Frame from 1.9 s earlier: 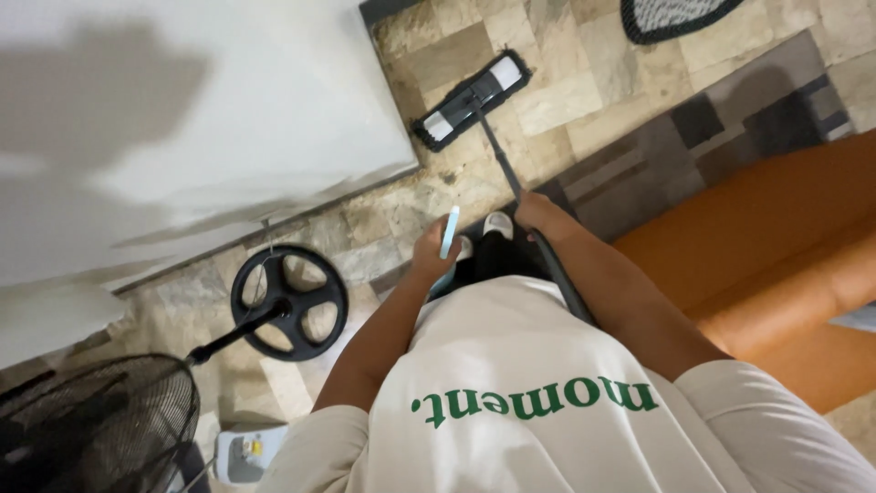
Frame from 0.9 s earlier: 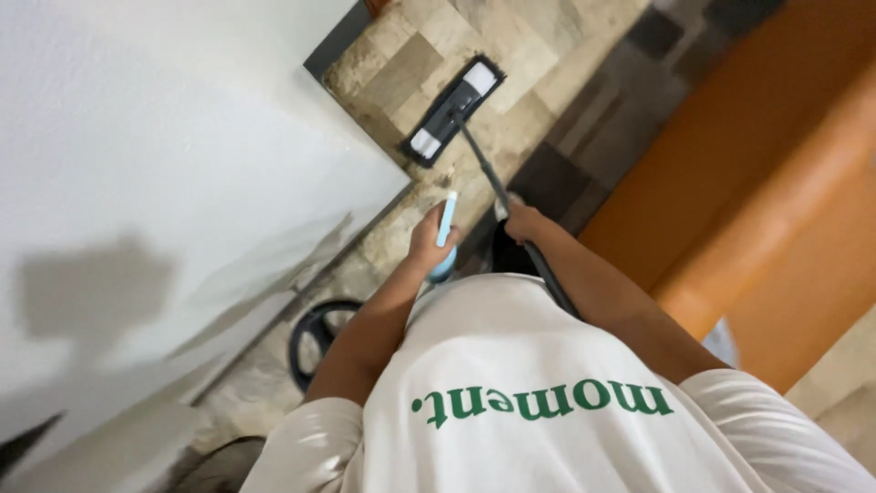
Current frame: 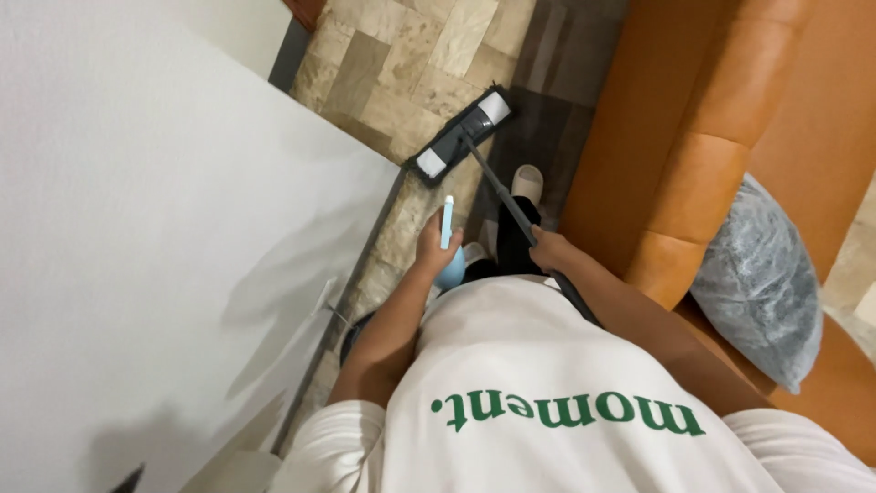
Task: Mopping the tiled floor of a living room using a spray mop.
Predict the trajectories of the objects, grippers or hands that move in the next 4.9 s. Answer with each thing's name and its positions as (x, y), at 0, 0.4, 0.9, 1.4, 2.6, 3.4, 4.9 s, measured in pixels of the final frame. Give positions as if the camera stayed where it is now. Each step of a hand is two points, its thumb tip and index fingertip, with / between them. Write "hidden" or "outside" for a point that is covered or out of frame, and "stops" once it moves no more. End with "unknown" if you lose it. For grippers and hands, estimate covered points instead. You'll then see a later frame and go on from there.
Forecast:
black flat mop with gray handle: (464, 136) (461, 74) outside outside (456, 28) outside outside
light blue spray bottle: (448, 252) (442, 217) (445, 106) (459, 66) (408, 164) (403, 105) (423, 91)
left hand: (462, 233)/(445, 208) (456, 200)/(444, 173) (458, 88)/(440, 63) (470, 48)/(455, 24) (411, 119)/(398, 127) (410, 72)/(393, 71) (428, 59)/(401, 52)
right hand: (532, 250)/(534, 228) (516, 180)/(524, 174) (517, 46)/(519, 50) outside/(516, 0) (511, 140)/(519, 129) (464, 25)/(463, 27) (458, 78)/(454, 61)

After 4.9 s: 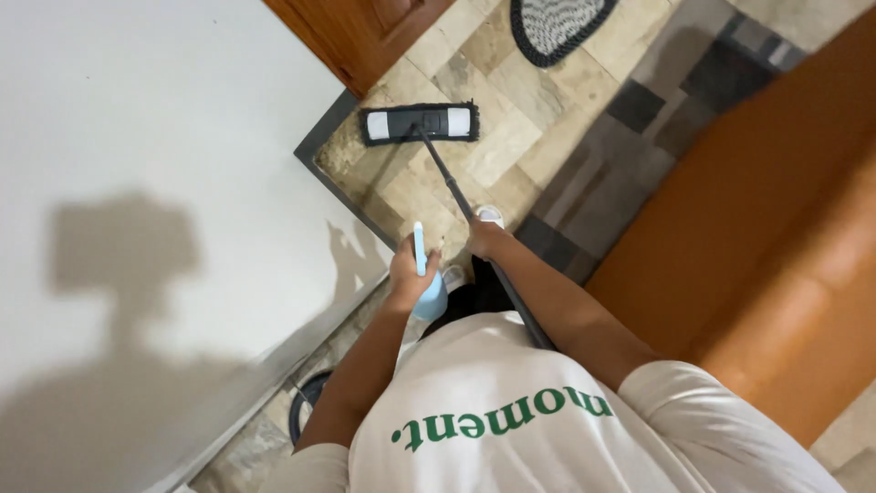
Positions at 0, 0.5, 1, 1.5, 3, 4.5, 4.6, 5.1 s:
black flat mop with gray handle: (419, 125) (525, 153) (594, 87) (669, 2) (550, 167) (573, 32) (562, 42) (458, 63)
light blue spray bottle: (426, 278) (427, 304) (466, 264) (531, 175) (448, 243) (492, 148) (490, 148) (410, 171)
left hand: (440, 252)/(418, 233) (446, 286)/(432, 261) (488, 250)/(479, 220) (553, 167)/(542, 135) (472, 241)/(476, 207) (516, 139)/(512, 108) (514, 137)/(511, 107) (432, 161)/(426, 129)
right hand: (471, 245)/(474, 220) (533, 279)/(539, 256) (584, 211)/(590, 203) (640, 125)/(640, 125) (515, 302)/(530, 282) (576, 187)/(577, 168) (569, 197)/(569, 176) (474, 200)/(482, 183)

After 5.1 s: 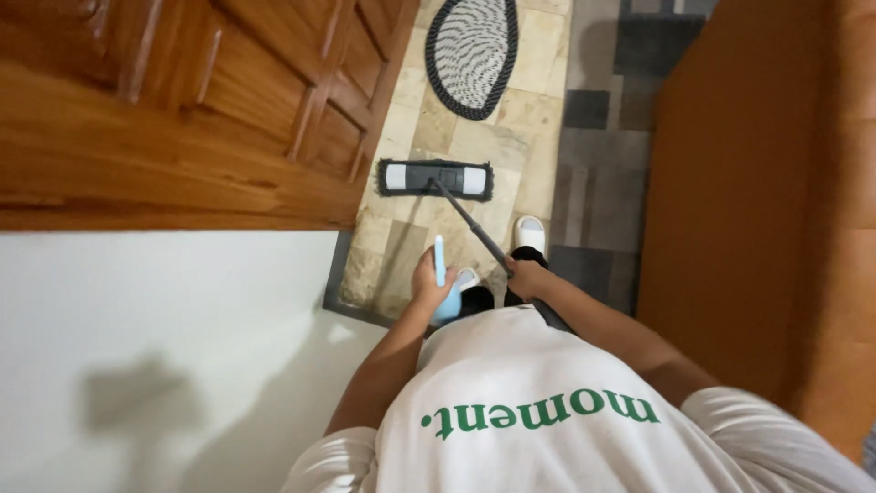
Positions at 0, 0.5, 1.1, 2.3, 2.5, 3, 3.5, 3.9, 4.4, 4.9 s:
black flat mop with gray handle: (434, 179) (448, 158) (433, 102) (498, 157) (550, 141) (599, 67) (596, 50) (608, 40) (599, 47) (592, 51)
light blue spray bottle: (443, 286) (417, 300) (434, 254) (434, 266) (441, 257) (463, 199) (504, 118) (536, 84) (542, 82) (481, 155)
left hand: (457, 268)/(436, 244) (428, 282)/(407, 259) (446, 236)/(426, 214) (449, 254)/(439, 223) (457, 247)/(445, 215) (481, 184)/(469, 155) (524, 100)/(508, 70) (554, 71)/(545, 36) (561, 66)/(550, 34) (501, 142)/(485, 113)
right hand: (511, 282)/(507, 260) (512, 252)/(510, 243) (489, 183)/(487, 181) (539, 264)/(539, 252) (570, 245)/(576, 246) (612, 170)/(617, 170) (618, 139)/(620, 143) (628, 118)/(635, 132) (613, 134)/(617, 152) (608, 149)/(610, 162)

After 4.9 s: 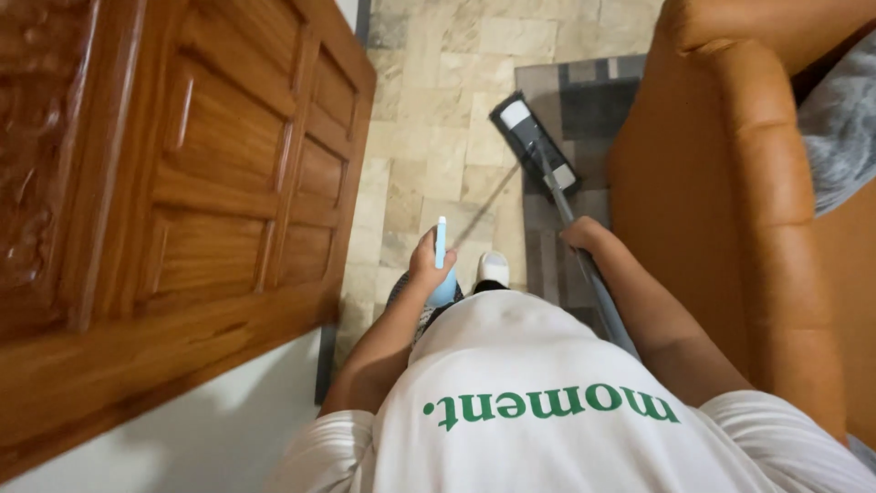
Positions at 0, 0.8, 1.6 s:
black flat mop with gray handle: (535, 147) (493, 231) (503, 238)
light blue spray bottle: (441, 268) (394, 379) (449, 377)
left hand: (458, 255)/(439, 227) (408, 349)/(393, 333) (457, 337)/(451, 334)
right hand: (566, 234)/(570, 245) (531, 335)/(527, 333) (560, 355)/(554, 344)

